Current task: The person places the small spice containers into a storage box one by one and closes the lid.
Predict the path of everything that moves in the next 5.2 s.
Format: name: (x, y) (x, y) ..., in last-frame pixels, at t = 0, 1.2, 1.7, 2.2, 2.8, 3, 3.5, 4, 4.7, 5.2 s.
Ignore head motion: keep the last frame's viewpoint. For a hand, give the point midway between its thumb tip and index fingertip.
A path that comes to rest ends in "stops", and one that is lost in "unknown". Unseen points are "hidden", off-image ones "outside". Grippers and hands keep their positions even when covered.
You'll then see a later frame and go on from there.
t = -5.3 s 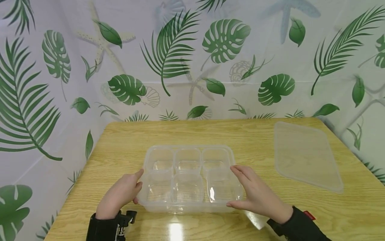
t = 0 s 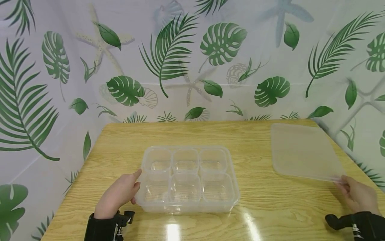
translucent plastic box lid: (305, 151) hidden hidden hidden (198, 185) (193, 180) (185, 173) (186, 173) stops
left hand: (152, 173) (147, 168) (146, 160) (149, 158) (150, 165) (147, 168) (143, 176) (146, 179) (148, 181) (149, 180)

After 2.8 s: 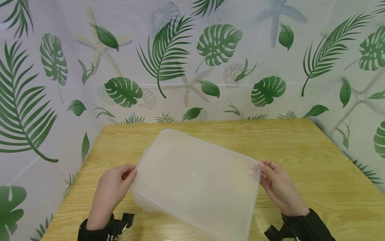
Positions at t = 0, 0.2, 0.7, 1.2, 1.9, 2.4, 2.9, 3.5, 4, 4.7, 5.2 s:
translucent plastic box lid: (196, 184) (191, 179) (183, 172) (184, 173) stops
left hand: (148, 165) (146, 168) (142, 176) (145, 179) (147, 181) (148, 180) (149, 172) (149, 169) (150, 170) (158, 154) (160, 155)
right hand: (258, 160) (250, 151) (230, 141) (227, 142) (229, 145) (228, 145) (229, 148) (228, 147) (228, 148) (226, 153) (226, 151)

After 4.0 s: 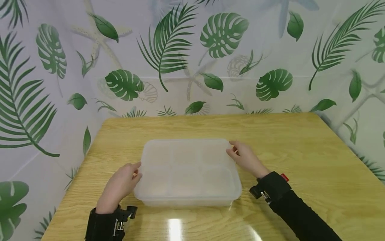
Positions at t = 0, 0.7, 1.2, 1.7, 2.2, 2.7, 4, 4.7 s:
left hand: (152, 166) (160, 150) (162, 150) (162, 149) (161, 156) (159, 176) (202, 199) (194, 191)
right hand: (231, 144) (229, 149) (229, 147) (230, 147) (229, 155) (230, 180) (202, 146) (208, 144)

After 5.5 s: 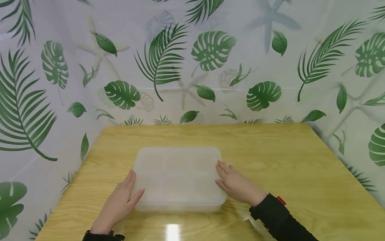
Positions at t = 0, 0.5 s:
left hand: (151, 176) (145, 189)
right hand: (220, 169) (224, 183)

